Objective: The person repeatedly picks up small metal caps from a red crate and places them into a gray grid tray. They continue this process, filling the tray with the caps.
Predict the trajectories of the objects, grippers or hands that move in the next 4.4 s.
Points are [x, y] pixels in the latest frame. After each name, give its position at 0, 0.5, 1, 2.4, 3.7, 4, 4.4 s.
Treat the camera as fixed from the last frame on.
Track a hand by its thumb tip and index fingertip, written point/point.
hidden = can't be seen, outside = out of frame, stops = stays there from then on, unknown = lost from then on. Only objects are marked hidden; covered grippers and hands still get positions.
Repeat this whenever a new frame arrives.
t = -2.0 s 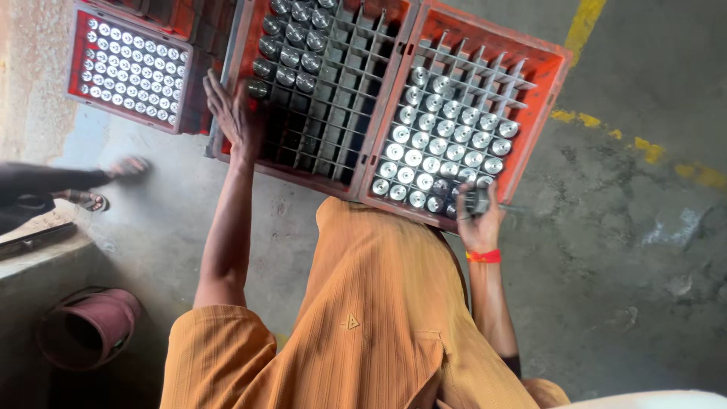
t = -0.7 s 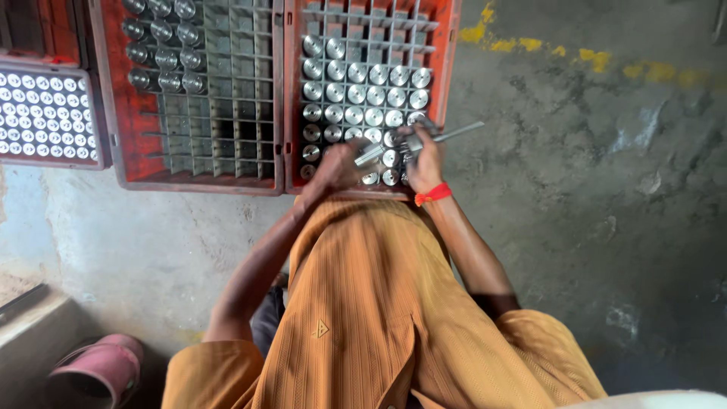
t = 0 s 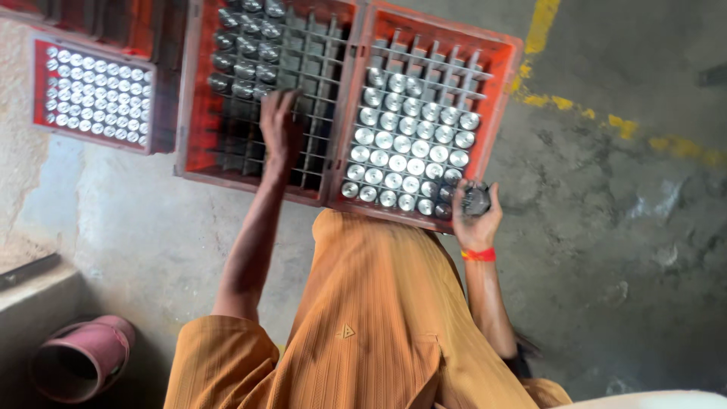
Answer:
metal gauge tool with long rod: [476, 200] [417, 198] [411, 179] [427, 193] [438, 195] [481, 184] [468, 196]
silver cylindrical metal cap: [262, 92] [248, 98] [389, 191] [439, 91] stops
silver cylindrical metal cap: [243, 89] [243, 89] [243, 89] [243, 89] [415, 205] [424, 165] [460, 95]
left hand: [296, 107]/[303, 84] [266, 103]/[245, 87] [394, 205]/[390, 189] [252, 82]/[234, 61] [422, 224]/[417, 205] [433, 170]/[429, 150] [435, 104]/[441, 89]
right hand: [494, 185]/[479, 186] [428, 177]/[419, 179] [412, 161]/[414, 156] [440, 176]/[426, 181] [429, 179]/[430, 174] [487, 168]/[490, 161] [478, 177]/[478, 172]

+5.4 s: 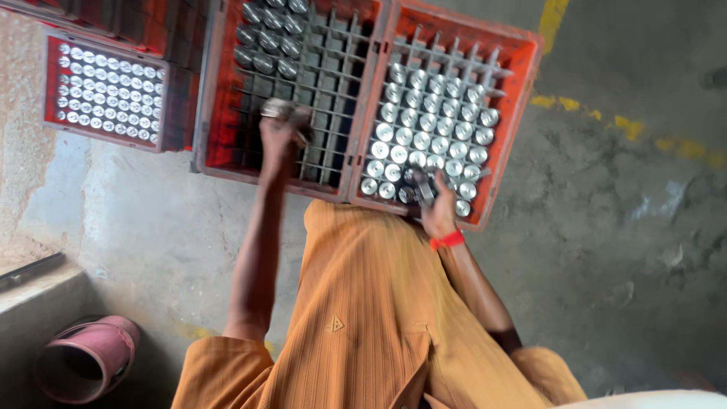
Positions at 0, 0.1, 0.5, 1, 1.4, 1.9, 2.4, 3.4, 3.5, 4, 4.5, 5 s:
metal gauge tool with long rod: [425, 190] [421, 180] [445, 190] [509, 189] [478, 196] [447, 188] [426, 178] [496, 157] [489, 158] [473, 145] [430, 192] [428, 169]
silver cylindrical metal cap: [278, 110] [345, 145] [421, 199] [458, 119] [499, 97] stops
silver cylindrical metal cap: [287, 68] [287, 68] [287, 68] [287, 68] [287, 68] [287, 68] [362, 140] [408, 49] stops
silver cylindrical metal cap: [265, 64] [265, 64] [265, 64] [265, 64] [265, 64] [265, 64] [265, 64] [265, 64] [265, 64] [265, 64] [254, 67] [405, 183]
left hand: [304, 112]/[301, 111] [360, 146]/[358, 146] [427, 217]/[420, 197] [465, 133]/[465, 101] [432, 101]/[436, 92] [309, 65]/[287, 41] [382, 149]/[378, 141] [406, 64]/[421, 23] [396, 57]/[422, 25] [282, 73]/[271, 47] [275, 77]/[258, 59] [411, 197]/[405, 182]
right hand: [440, 171]/[430, 167] [439, 159]/[428, 156] [450, 170]/[436, 169] [534, 173]/[523, 167] [499, 179]/[489, 173] [466, 165]/[456, 163] [438, 157]/[434, 151] [520, 132]/[509, 127] [510, 130]/[498, 127] [495, 115]/[483, 105] [445, 171]/[438, 169] [439, 146]/[429, 144]

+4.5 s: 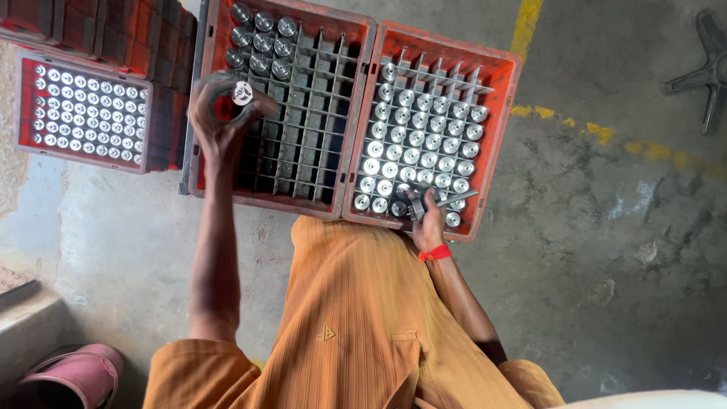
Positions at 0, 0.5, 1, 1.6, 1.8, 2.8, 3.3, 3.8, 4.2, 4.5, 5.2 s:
metal gauge tool with long rod: [417, 207] [414, 185] [459, 181] [455, 199] [448, 208] [421, 187] [459, 184] [459, 199] [438, 207] [431, 214] [428, 200]
silver cylindrical metal cap: [242, 94] [393, 199] [405, 185] [397, 54] stops
silver cylindrical metal cap: [235, 81] [235, 81] [235, 81] [235, 81] [235, 81] [400, 198] [405, 186] [413, 80] stops
silver cylindrical metal cap: [281, 69] [281, 69] [281, 69] [281, 69] [281, 69] [281, 69] [281, 69] [281, 69] [281, 69] [277, 75] [407, 207]
left hand: [263, 103]/[246, 87] [399, 213]/[393, 198] [415, 197]/[407, 169] [364, 86]/[380, 65] [254, 71]/[224, 46] [408, 206]/[399, 190] [415, 196]/[405, 173] [394, 87]/[415, 68] [293, 71]/[274, 48] [294, 83]/[275, 65] [411, 218]/[405, 202]
right hand: [431, 186]/[423, 184] [424, 163]/[414, 161] [476, 163]/[473, 158] [473, 183]/[475, 175] [466, 187]/[458, 183] [434, 166]/[423, 165] [476, 167]/[470, 163] [479, 180]/[470, 174] [456, 188]/[451, 184] [448, 194]/[437, 192] [427, 182]/[415, 180]

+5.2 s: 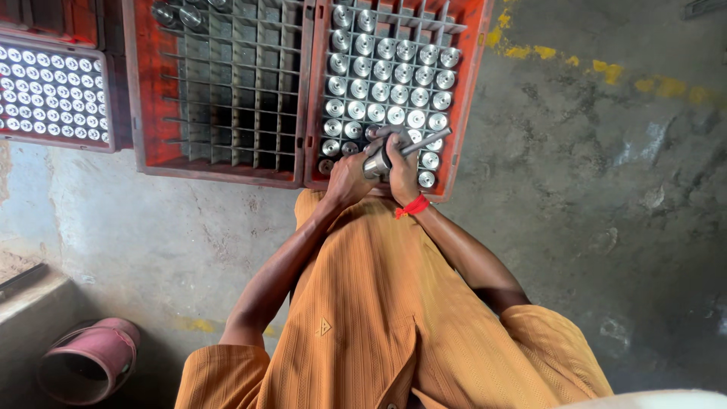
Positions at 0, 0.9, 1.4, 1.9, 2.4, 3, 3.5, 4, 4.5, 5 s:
metal gauge tool with long rod: [392, 156] [445, 165] [404, 169] [387, 142] [403, 155] [433, 151] [418, 165] [393, 154] [394, 159] [458, 148]
silver cylindrical metal cap: [376, 166] outside stops
silver cylindrical metal cap: [190, 17] [190, 17] [190, 15] [346, 140] [385, 167] [389, 22] stops
silver cylindrical metal cap: [164, 14] [164, 14] [164, 14] [164, 14] [164, 14] [164, 14] [164, 14] [256, 69] [380, 167] [379, 30]
left hand: [380, 177]/[374, 160] [297, 28]/[304, 0] [208, 15]/outside [357, 150]/[349, 134] [397, 191]/[394, 170] [390, 33]/[397, 1] [175, 9]/outside [287, 76]/[286, 79] [386, 183]/[380, 169] [389, 38]/outside
right hand: [390, 136]/[378, 135] [472, 148]/[458, 143] [420, 149]/[406, 154] [396, 121]/[390, 119] [410, 128]/[400, 127] [451, 128]/[446, 126] [436, 144]/[426, 140] [405, 134]/[402, 131] [403, 134]/[392, 138] [480, 127]/[466, 123]

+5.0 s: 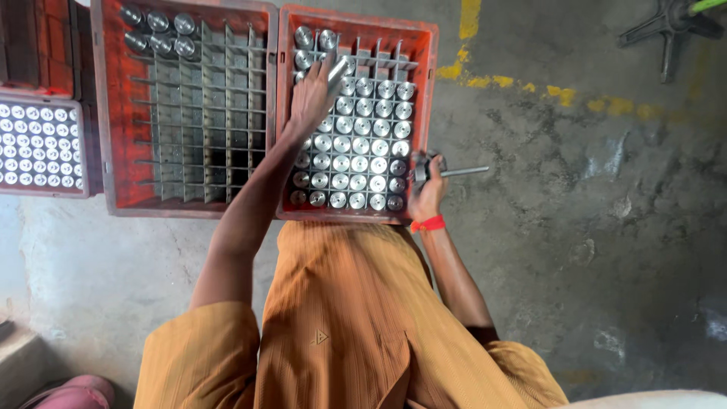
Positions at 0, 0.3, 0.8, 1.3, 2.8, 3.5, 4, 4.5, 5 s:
metal gauge tool with long rod: [423, 173] [403, 185] [388, 194] [361, 181] [410, 196] [379, 190] [363, 187] [436, 173] [410, 192]
silver cylindrical metal cap: [337, 70] [352, 41] stops
silver cylindrical metal cap: [184, 47] [184, 47] [184, 47] [257, 123] [370, 65] stops
silver cylindrical metal cap: [184, 24] [184, 24] [184, 24] [184, 24] [184, 24] [217, 94] [352, 196] [357, 82] [374, 44]
left hand: [347, 77]/[335, 38] [329, 53]/[339, 29] [204, 46]/[173, 28] [281, 130]/[277, 130] [228, 21]/[219, 11] [241, 103]/[231, 83] [358, 210]/[349, 198] [368, 85]/[355, 52] [270, 61]/[277, 40]
right hand: [440, 152]/[428, 149] [422, 164]/[412, 162] [403, 175]/[399, 173] [372, 159]/[367, 159] [428, 177]/[420, 175] [390, 170]/[386, 169] [368, 163]/[358, 168] [458, 152]/[444, 152] [431, 171]/[422, 169]

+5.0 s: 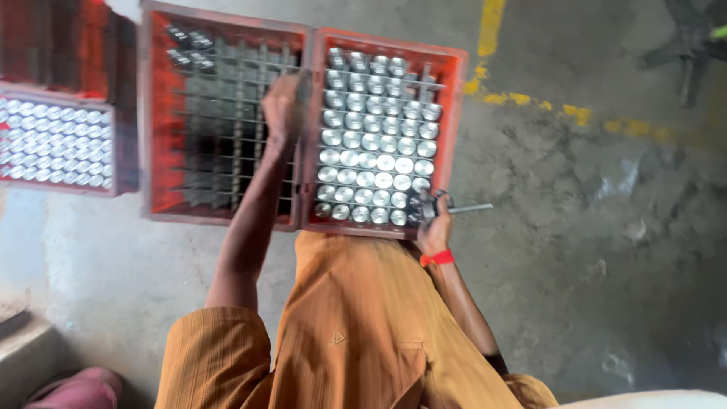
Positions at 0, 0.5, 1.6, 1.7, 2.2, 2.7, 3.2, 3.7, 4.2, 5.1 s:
metal gauge tool with long rod: [427, 209] [405, 214] [427, 188] [451, 187] [435, 209] [412, 212] [389, 197] [395, 209] [427, 212] [441, 212]
silver cylindrical metal cap: [202, 61] [199, 59] [381, 196] [381, 148] [418, 91] stops
silver cylindrical metal cap: [179, 57] [179, 57] [179, 57] [179, 57] [179, 57] [179, 57] [295, 158] [378, 219] [409, 220] [422, 68]
left hand: [303, 82]/[312, 63] [219, 58]/[191, 38] [394, 207]/[390, 178] [391, 155]/[386, 129] [366, 92]/[373, 80] [195, 55]/[171, 34] [319, 168]/[314, 163] [383, 240]/[380, 220] [410, 241]/[407, 231] [305, 72]/[303, 52]
right hand: [448, 189]/[440, 187] [424, 197]/[419, 193] [443, 169]/[435, 171] [472, 169]/[460, 168] [456, 190]/[444, 188] [431, 193]/[423, 190] [402, 180]/[396, 176] [403, 181]/[393, 185] [444, 188]/[429, 189] [461, 195]/[449, 191]

